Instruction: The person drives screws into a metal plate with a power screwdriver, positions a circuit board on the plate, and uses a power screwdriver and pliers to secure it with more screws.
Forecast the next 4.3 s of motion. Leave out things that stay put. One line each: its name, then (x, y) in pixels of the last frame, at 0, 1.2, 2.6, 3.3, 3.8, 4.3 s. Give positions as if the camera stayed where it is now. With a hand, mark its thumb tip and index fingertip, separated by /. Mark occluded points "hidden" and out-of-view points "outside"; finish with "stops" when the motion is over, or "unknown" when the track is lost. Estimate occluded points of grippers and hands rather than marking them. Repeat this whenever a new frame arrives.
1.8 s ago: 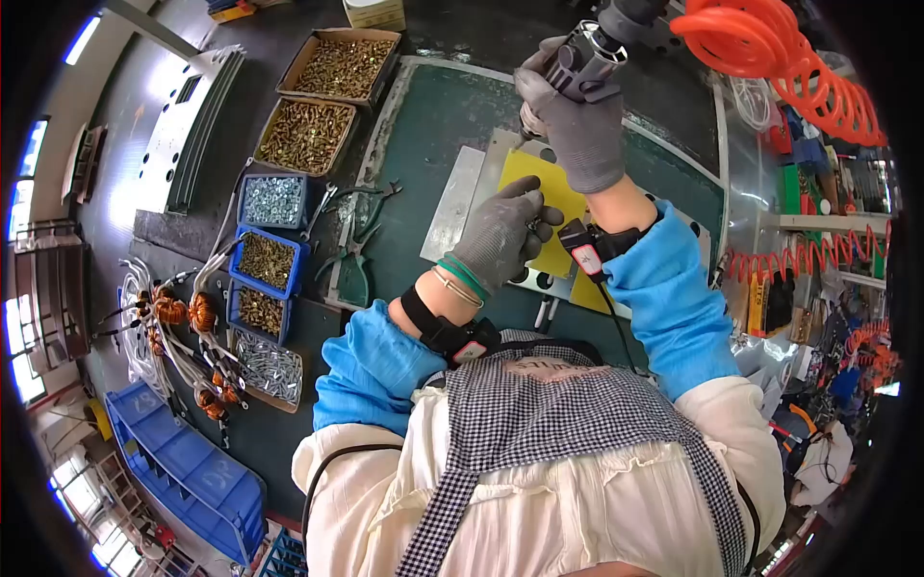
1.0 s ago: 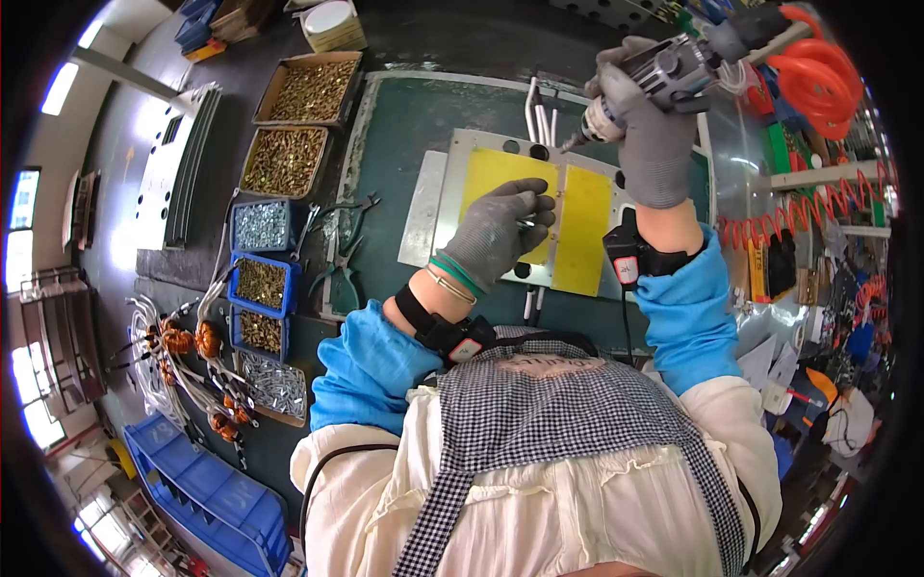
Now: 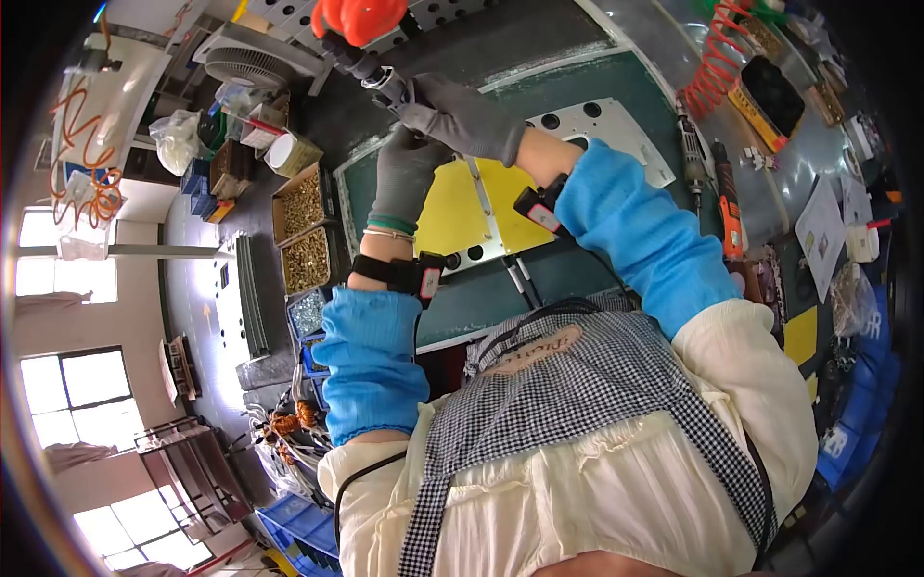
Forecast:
pneumatic power screwdriver: (390, 89) (380, 115) (397, 98) (390, 106) (393, 101) (408, 88)
left hand: (447, 139)/(440, 131) (438, 156)/(433, 139) (469, 185)/(460, 177) stops
right hand: (401, 114)/(400, 85) (408, 131)/(394, 117) (404, 64)/(394, 78) (380, 143)/(365, 116) (378, 129)/(377, 112) (384, 115)/(388, 101)

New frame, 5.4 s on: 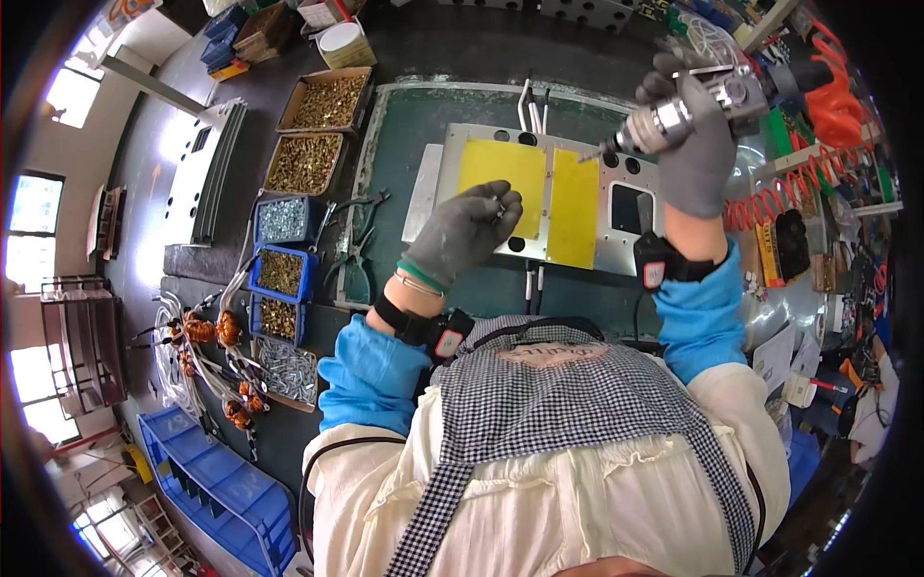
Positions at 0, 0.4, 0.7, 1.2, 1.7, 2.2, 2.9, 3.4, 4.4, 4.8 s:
pneumatic power screwdriver: (700, 104) (675, 173) (689, 190) (703, 194) (721, 151) (693, 133) (709, 131) (684, 113) (642, 80) (641, 82)
handful of small silver screws: (500, 208) (529, 225) (532, 242) (536, 270) (539, 296) hidden hidden hidden hidden hidden
left hand: (497, 195)/(509, 186) (526, 230)/(539, 223) (554, 247)/(563, 244) (583, 240)/(591, 253) (554, 269)/(562, 287) (568, 256)/(575, 279) (565, 247)/(572, 264) (562, 249)/(570, 265) (562, 258)/(565, 285) (556, 250)/(555, 277)
right hand: (675, 80)/(672, 65) (659, 153)/(659, 118) (677, 168)/(677, 140) (711, 166)/(695, 155) (708, 128)/(719, 112) (660, 123)/(675, 101) (684, 111)/(700, 97) (655, 102)/(672, 86) (608, 78)/(620, 65) (608, 79)/(623, 60)

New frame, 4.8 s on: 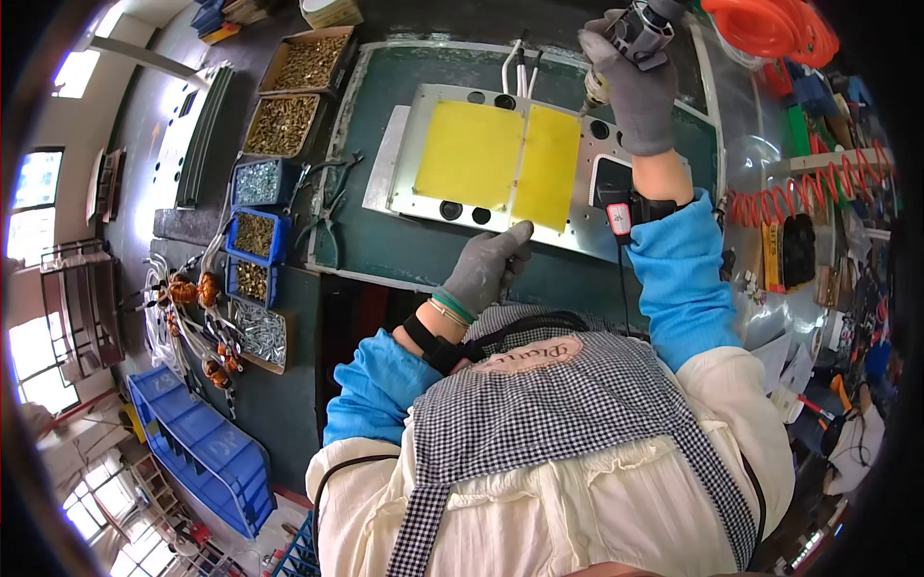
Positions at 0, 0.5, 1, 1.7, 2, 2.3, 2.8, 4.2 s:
pneumatic power screwdriver: (632, 43) (631, 37) (638, 39) (629, 31) (671, 32) (732, 83) (667, 184) (675, 212)
left hand: (525, 225)/(522, 255) (528, 227)/(523, 258) (524, 227)/(523, 257) (525, 226)/(524, 255) (523, 227)/(524, 252) (523, 226)/(524, 251) (496, 253)/(513, 236) (469, 255)/(470, 272)
right hand: (592, 37)/(611, 17) (588, 36)/(607, 16) (590, 38)/(609, 25) (583, 34)/(604, 25) (619, 15)/(636, 7) (703, 42)/(710, 35) (651, 160)/(645, 118) (642, 181)/(658, 151)

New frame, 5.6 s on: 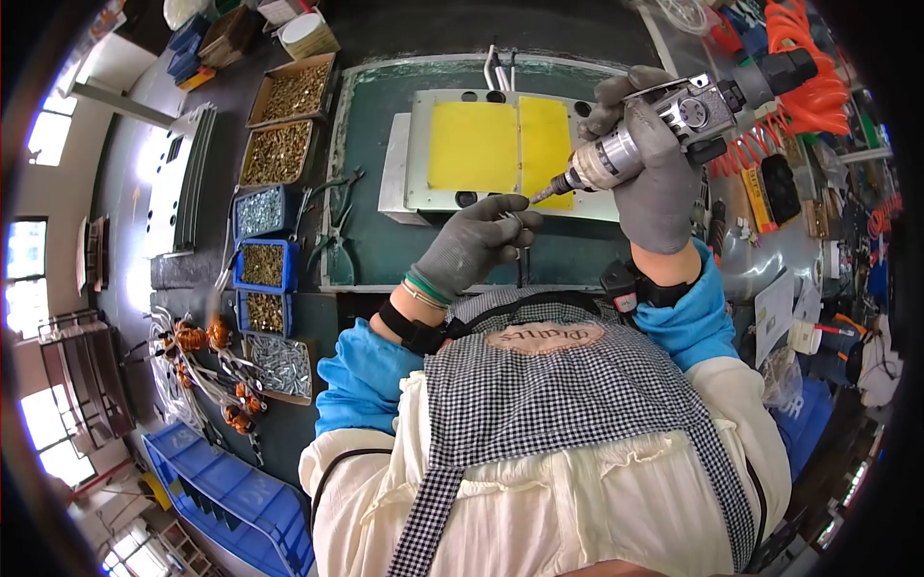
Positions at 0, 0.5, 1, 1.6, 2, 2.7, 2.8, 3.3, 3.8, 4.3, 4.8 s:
pneumatic power screwdriver: (664, 130) (696, 146) (691, 154) (671, 168) (657, 166) (647, 164) (645, 161) (640, 155) (692, 160) (677, 135) (595, 29)
handful of small silver screws: (508, 216) (518, 201) (523, 217) (529, 236) (531, 231) (533, 222) (534, 222) (536, 223) (523, 222) (508, 202) hidden
left hand: (513, 218)/(524, 205) (501, 178)/(514, 203) (537, 176)/(546, 208) (529, 228)/(547, 229) (522, 213)/(536, 228) (519, 215)/(537, 219) (520, 215)/(537, 218) (526, 217)/(539, 221) (533, 191)/(546, 207) (501, 159)/(533, 187) (422, 260)/(434, 264)
right hand: (630, 111)/(635, 77) (688, 125)/(680, 93) (675, 136)/(674, 104) (622, 152)/(638, 128) (606, 158)/(622, 125) (593, 155)/(612, 124) (593, 154)/(611, 123) (587, 153)/(602, 121) (666, 141)/(671, 100) (665, 112)/(656, 81) (548, 20)/(568, 3)

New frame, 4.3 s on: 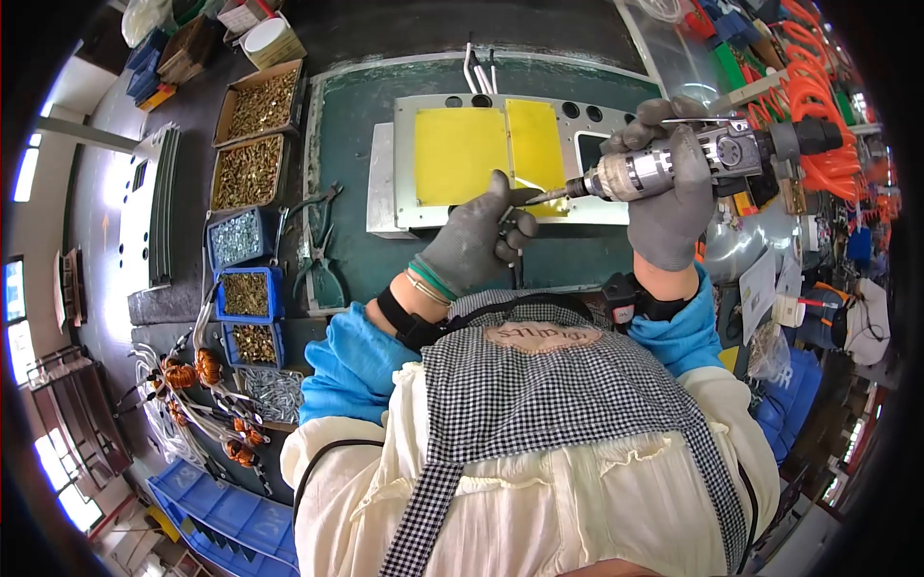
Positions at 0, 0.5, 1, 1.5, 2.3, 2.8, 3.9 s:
pneumatic power screwdriver: (693, 159) (601, 36) (563, 24) (556, 21) (741, 142) (683, 177) hidden
handful of small silver screws: (508, 218) hidden hidden hidden hidden (492, 270) (302, 371)
left hand: (501, 174)/(532, 199) (419, 281)/(432, 285) (423, 260)/(435, 252) (422, 258)/(434, 248) (429, 265)/(438, 257) (451, 239)/(503, 235) (254, 391)/(279, 348)
right hand: (682, 136)/(673, 101) (551, 24)/(572, 6) (516, 26)/(536, 6) (512, 20)/(531, 2) (722, 127)/(726, 128) (669, 188)/(672, 184) (526, 298)/(506, 282)

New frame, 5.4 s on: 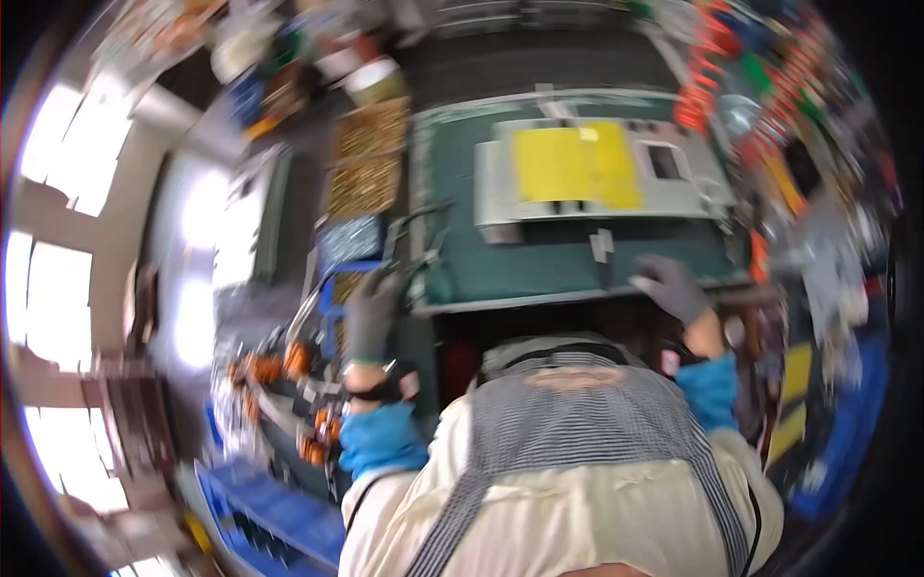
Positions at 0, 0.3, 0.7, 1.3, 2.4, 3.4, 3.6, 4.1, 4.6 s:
green circuit board: hidden hidden (273, 576) (285, 566) (258, 561) (586, 164) (564, 150) stops
left hand: (395, 279)/(396, 272) (369, 322)/(365, 314) (282, 521)/(279, 521) (267, 569)/(278, 572) outside (547, 199)/(544, 188) (529, 186)/(527, 182) (532, 186)/(526, 185) (530, 188)/(526, 193)
right hand: (636, 282)/(638, 269) (624, 287)/(617, 278) (510, 316)/(493, 309) (480, 350)/(465, 341) (496, 419)/(478, 399) (620, 152)/(619, 120) (592, 134)/(588, 107) (598, 165)/(598, 151) (593, 168)/(592, 152)

